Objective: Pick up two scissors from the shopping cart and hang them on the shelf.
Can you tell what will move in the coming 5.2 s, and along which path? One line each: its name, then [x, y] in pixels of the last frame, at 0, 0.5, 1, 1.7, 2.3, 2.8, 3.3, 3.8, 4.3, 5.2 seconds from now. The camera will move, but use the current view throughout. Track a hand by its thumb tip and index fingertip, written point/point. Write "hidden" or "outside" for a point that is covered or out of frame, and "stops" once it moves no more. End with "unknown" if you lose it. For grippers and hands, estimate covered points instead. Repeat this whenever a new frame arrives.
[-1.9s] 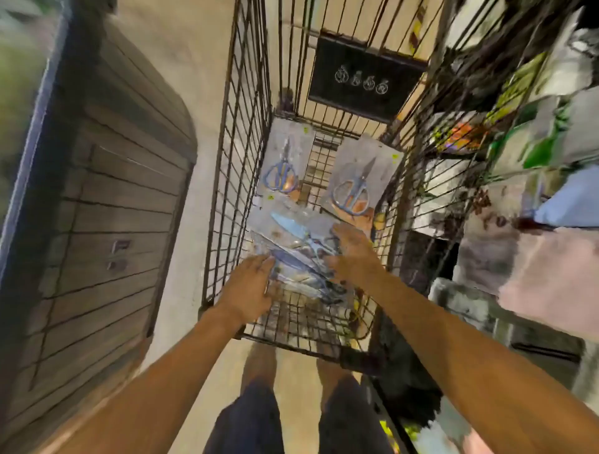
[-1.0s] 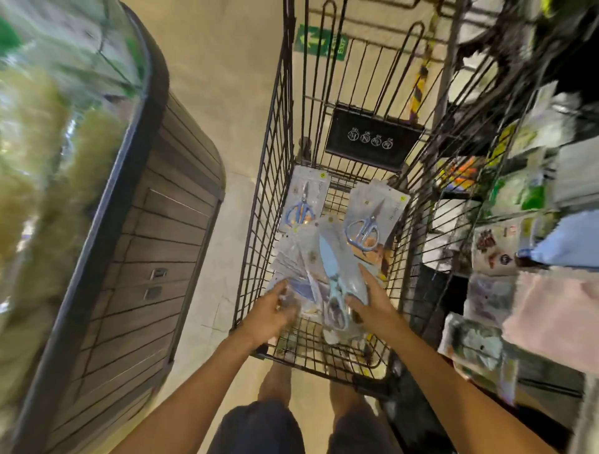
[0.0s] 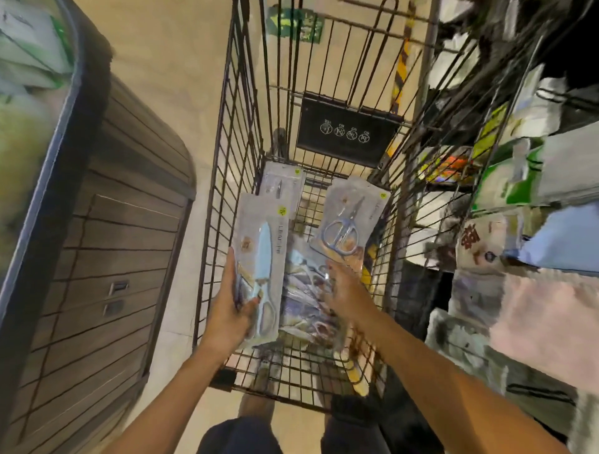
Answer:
light blue scissors pack: [260, 270] [264, 266] [263, 272] [223, 343] hidden hidden hidden hidden hidden hidden
light blue scissors pack: [307, 265] [307, 270] [314, 285] [412, 449] hidden hidden hidden hidden hidden hidden
left hand: [259, 299]/[233, 251] [259, 296]/[240, 248] [265, 297]/[243, 250] [218, 385]/[171, 262] unknown
right hand: [317, 295]/[323, 266] [311, 296]/[323, 274] [312, 310]/[332, 267] outside/[489, 406] unknown

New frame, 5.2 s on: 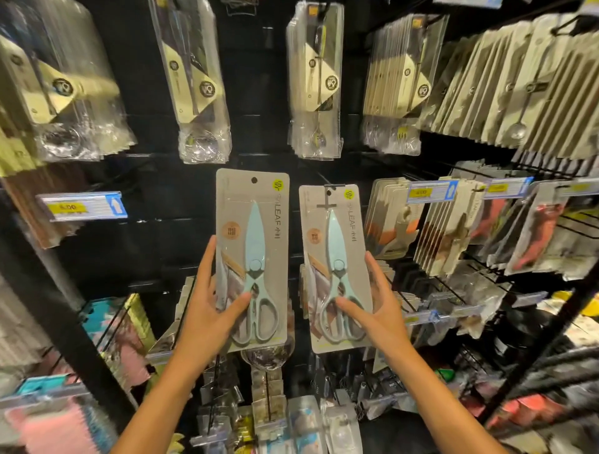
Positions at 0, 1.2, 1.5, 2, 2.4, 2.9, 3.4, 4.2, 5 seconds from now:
light blue scissors pack: [253, 259] [255, 212] [256, 209] [273, 227] [295, 259] [329, 264] [329, 260] [313, 221] [310, 212]
light blue scissors pack: [336, 268] [311, 224] [308, 219] [320, 179] [320, 179] [320, 179] [320, 179] hidden hidden
left hand: [255, 291]/[216, 235] [254, 251]/[215, 198] [255, 248]/[216, 195] [271, 264]/[233, 216] [297, 294]/[259, 244] [325, 301]/[295, 246] [325, 292]/[297, 240] [315, 246]/[289, 210] [248, 321]/[240, 292]
right hand: [339, 301]/[365, 255] [310, 246]/[336, 212] [312, 250]/[335, 215] [303, 265]/[327, 210] [313, 290]/[327, 237] [342, 292]/[357, 246] [345, 283]/[355, 238] [308, 245]/[327, 203] [291, 311]/[279, 289]

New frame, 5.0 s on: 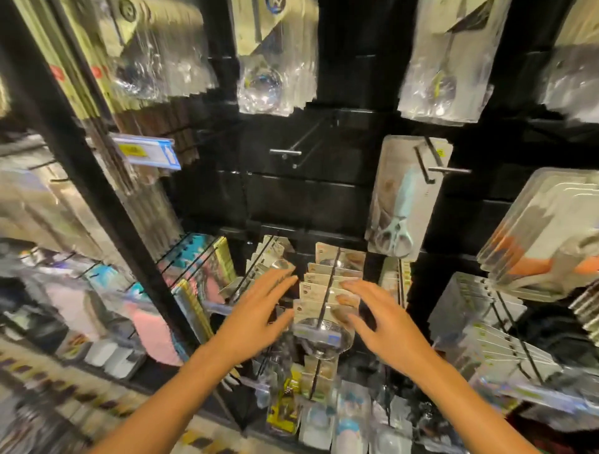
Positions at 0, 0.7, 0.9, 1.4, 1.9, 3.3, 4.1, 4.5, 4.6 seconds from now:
left hand: [292, 311]/[294, 275] outside outside outside outside outside outside outside outside
right hand: [346, 317]/[339, 286] [111, 440]/[106, 408] outside/[45, 441] outside outside outside outside outside outside

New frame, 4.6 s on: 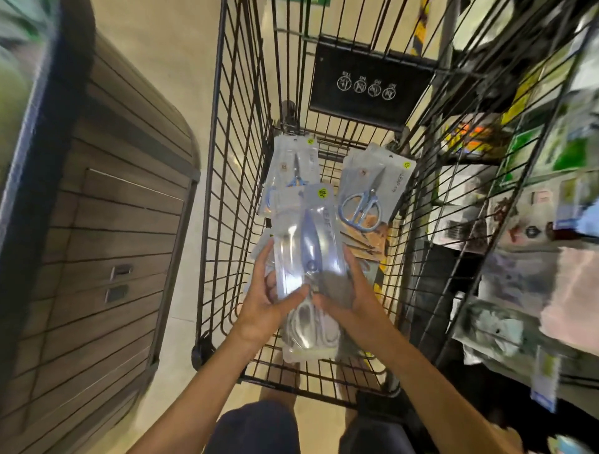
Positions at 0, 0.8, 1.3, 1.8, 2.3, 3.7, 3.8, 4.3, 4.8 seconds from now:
dark blue scissors pack: [310, 270] [271, 263] [268, 261] [265, 263] [264, 262] hidden hidden hidden hidden
light blue scissors pack: hidden [324, 256] [319, 266] [313, 274] [316, 284] hidden hidden hidden hidden
left hand: [302, 295]/[281, 245] [274, 285]/[245, 234] [273, 283]/[243, 233] [269, 287]/[239, 236] [268, 284]/[236, 231] unknown
right hand: [315, 302]/[338, 247] [333, 283]/[344, 259] [324, 286]/[331, 268] [311, 293]/[327, 252] [312, 305]/[324, 265] unknown

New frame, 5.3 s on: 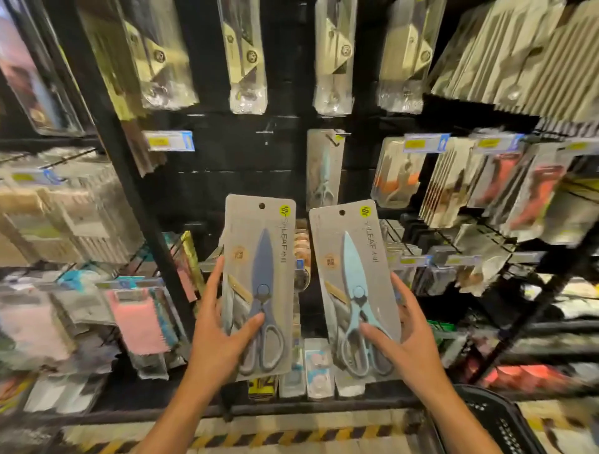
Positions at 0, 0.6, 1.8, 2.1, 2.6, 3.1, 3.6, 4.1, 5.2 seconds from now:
dark blue scissors pack: [260, 286] [286, 228] [281, 188] [279, 182] [277, 172] [274, 179] [291, 188] [319, 202] [330, 184]
light blue scissors pack: [355, 290] [372, 213] [332, 173] [332, 166] [328, 161] [325, 153] stops
left hand: [265, 315]/[225, 257] [291, 249]/[257, 202] [286, 209]/[257, 166] [284, 202]/[255, 160] [281, 193]/[251, 151] [279, 199]/[248, 158] [295, 209]/[268, 167] [318, 221]/[295, 172] [327, 196]/[310, 165]
right hand: [361, 328]/[391, 275] [371, 264]/[397, 220] [341, 219]/[363, 185] [337, 212]/[361, 180] [328, 197]/[351, 170] [323, 202]/[345, 176] [313, 206]/[321, 173] [337, 215]/[346, 183] [335, 204]/[351, 172]

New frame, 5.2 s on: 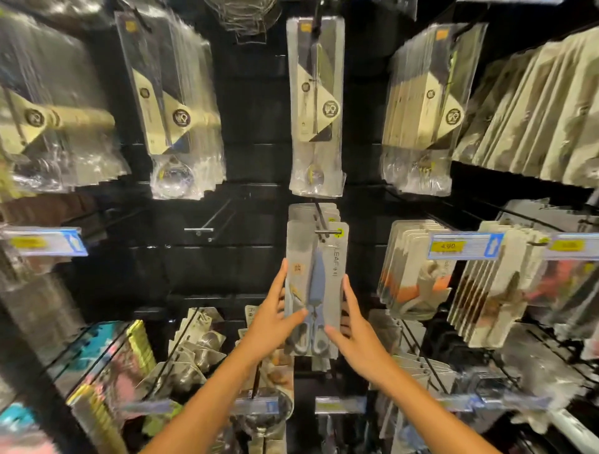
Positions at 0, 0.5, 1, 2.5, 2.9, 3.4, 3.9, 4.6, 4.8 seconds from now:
dark blue scissors pack: [316, 288] [315, 267] [320, 257] hidden hidden hidden hidden hidden hidden
left hand: [310, 310]/[286, 260] [313, 298]/[294, 254] [222, 402]/[218, 354] unknown
right hand: [322, 323]/[346, 274] [318, 307]/[340, 260] [262, 388]/[252, 353] outside outside outside outside outside outside

